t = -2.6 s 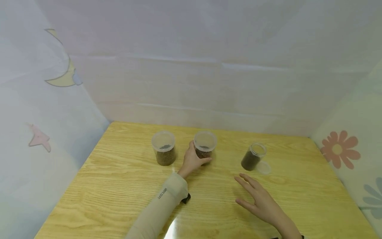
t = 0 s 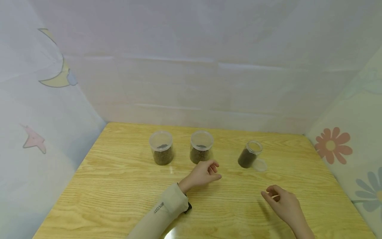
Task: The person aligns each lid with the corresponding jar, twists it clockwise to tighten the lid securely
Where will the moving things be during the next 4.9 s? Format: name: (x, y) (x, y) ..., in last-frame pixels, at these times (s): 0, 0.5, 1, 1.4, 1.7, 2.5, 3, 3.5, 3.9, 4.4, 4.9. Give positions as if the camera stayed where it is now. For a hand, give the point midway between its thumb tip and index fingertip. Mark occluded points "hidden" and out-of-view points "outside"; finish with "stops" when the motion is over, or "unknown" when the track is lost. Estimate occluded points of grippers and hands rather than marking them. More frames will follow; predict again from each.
small clear jar of dark tea leaves: (249, 154) (249, 154) (249, 154) (249, 154) (249, 154) (251, 153) (251, 153) (251, 155) (248, 159) (239, 165) (228, 168)
left hand: (224, 173) (235, 162) (242, 158) (247, 157) (250, 155) (256, 153) (256, 154) (255, 158) (252, 162) (245, 168) (234, 171)
right hand: (268, 194) (270, 192) (269, 192) (270, 193) (270, 193) (271, 194) (272, 195) (272, 195) (272, 195) (270, 194) (267, 185)

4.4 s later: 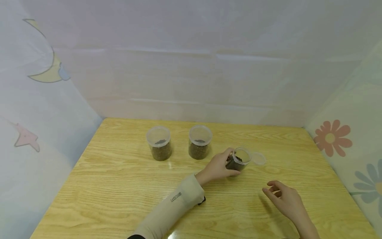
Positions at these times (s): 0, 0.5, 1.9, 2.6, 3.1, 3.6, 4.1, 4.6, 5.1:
small clear jar of dark tea leaves: (238, 160) (227, 163) (208, 172) (206, 175) (206, 175) (209, 176) (210, 176) stops
small translucent plastic lid: (258, 159) (258, 159) (255, 157) (255, 157) (256, 155) (248, 156) (240, 161) (229, 171) (223, 174)
left hand: (244, 162) (233, 166) (214, 175) (211, 179) (210, 179) (212, 179) stops
right hand: (269, 188) (266, 179) (258, 158) (259, 158) (259, 154) (250, 156) (240, 163) (229, 170) (224, 174)

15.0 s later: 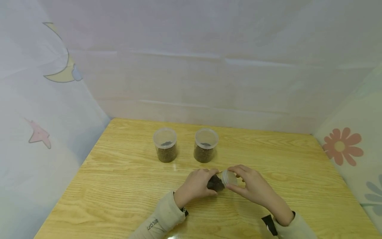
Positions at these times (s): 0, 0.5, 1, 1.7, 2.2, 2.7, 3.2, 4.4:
small clear jar of dark tea leaves: (220, 181) (220, 182) (219, 182) (220, 181) (220, 181) (220, 181) (220, 180) (228, 171)
small translucent plastic lid: (230, 179) (230, 180) (230, 180) (230, 179) (231, 178) (229, 177) (227, 176) (230, 166)
left hand: (222, 184) (222, 184) (222, 184) (223, 184) (223, 184) (223, 183) (223, 183) (233, 173)
right hand: (230, 179) (231, 182) (231, 182) (230, 178) (230, 179) (231, 178) (246, 181) (270, 194)

